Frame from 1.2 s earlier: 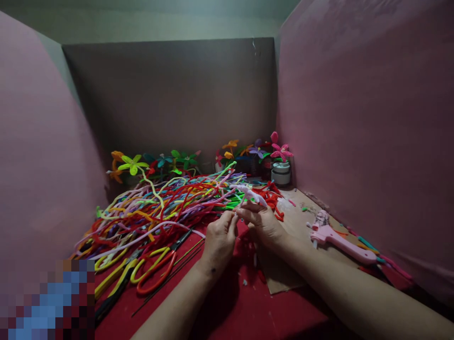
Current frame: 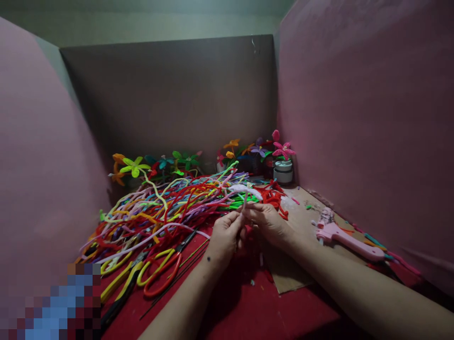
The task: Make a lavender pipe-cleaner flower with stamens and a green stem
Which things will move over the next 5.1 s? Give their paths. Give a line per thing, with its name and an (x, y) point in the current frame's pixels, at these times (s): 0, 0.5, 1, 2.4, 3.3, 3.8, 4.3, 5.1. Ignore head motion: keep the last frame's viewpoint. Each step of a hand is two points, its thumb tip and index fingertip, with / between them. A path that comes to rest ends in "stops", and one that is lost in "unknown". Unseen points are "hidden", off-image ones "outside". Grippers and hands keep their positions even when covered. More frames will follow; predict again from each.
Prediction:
lavender pipe-cleaner flower: (245, 193) (247, 191) (246, 191) (249, 190) (253, 191) stops
left hand: (247, 214)/(248, 225) (245, 215)/(246, 222) (245, 215)/(247, 222) (243, 215)/(245, 222) (244, 214)/(243, 226) (242, 213)/(244, 221) (239, 208)/(243, 218) (226, 208)/(223, 202)

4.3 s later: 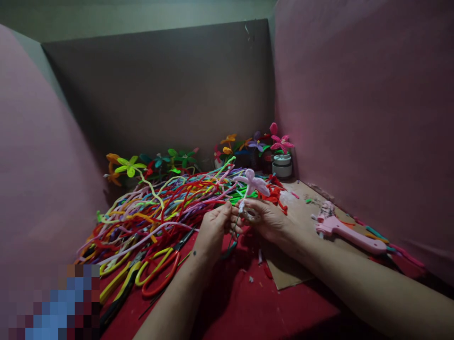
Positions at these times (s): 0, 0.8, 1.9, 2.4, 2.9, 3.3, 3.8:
left hand: (235, 205)/(240, 215) (222, 206)/(219, 199) (220, 225)/(231, 218) (217, 223)/(221, 228) (227, 231)/(226, 237) (228, 233)/(228, 239) (226, 229)/(225, 228)

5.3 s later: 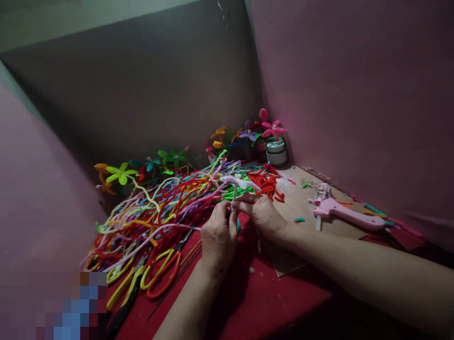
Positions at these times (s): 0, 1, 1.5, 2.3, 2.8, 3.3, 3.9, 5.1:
left hand: (234, 211)/(233, 205) (229, 205)/(229, 209) (230, 208)/(226, 215) (232, 207)/(234, 212) stops

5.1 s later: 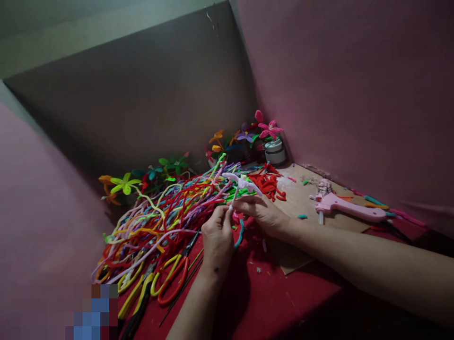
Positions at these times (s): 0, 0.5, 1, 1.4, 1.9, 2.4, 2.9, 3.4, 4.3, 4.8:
lavender pipe-cleaner flower: (240, 184) (233, 180) (233, 181) (237, 183) (232, 181) (235, 181) (237, 181) (237, 185) (232, 192) (231, 200)
left hand: (235, 210)/(237, 214) (234, 209)/(235, 214) (235, 210)/(238, 216) (238, 216)/(241, 216) (236, 207)/(237, 219) (234, 209)/(237, 214) (238, 208)/(241, 220) (239, 211)/(243, 204) (223, 218)/(224, 210) (216, 218)/(224, 230)
right hand: (235, 205)/(232, 209) (236, 205)/(230, 205) (235, 206)/(230, 205) (234, 206)/(232, 206) (234, 205)/(233, 209) (235, 206)/(229, 208) (236, 206)/(233, 208) (236, 205)/(236, 210) (237, 207)/(229, 206) (233, 215)/(227, 216)

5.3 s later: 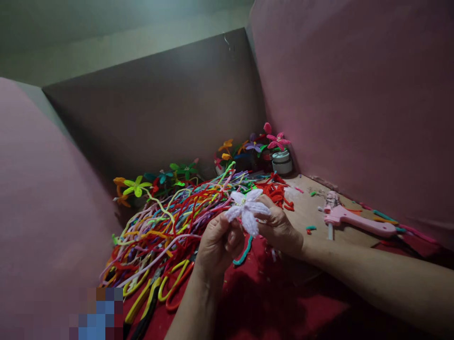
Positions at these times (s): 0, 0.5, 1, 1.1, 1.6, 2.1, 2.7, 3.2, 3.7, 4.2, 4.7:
lavender pipe-cleaner flower: (244, 206) (242, 213) (242, 213) (242, 217) (240, 231) (240, 241) (237, 237) (235, 237) (233, 236) (235, 238) (239, 244)
left hand: (226, 216)/(234, 227) (226, 210)/(234, 218) (213, 206)/(223, 206) (214, 207)/(217, 205) (232, 223)/(235, 223) (248, 226)/(235, 242) (229, 223)/(235, 235) (225, 223)/(230, 224) (223, 220)/(229, 218) (223, 216)/(226, 213) (243, 236)/(245, 232)
right hand: (247, 222)/(241, 220) (246, 224)/(243, 228) (246, 223)/(244, 224) (246, 225)/(245, 228) (242, 233)/(241, 236) (242, 236)/(246, 242) (241, 235)/(245, 242) (242, 235)/(242, 242) (241, 237)/(240, 239) (241, 237)/(241, 244) (241, 240)/(244, 246)

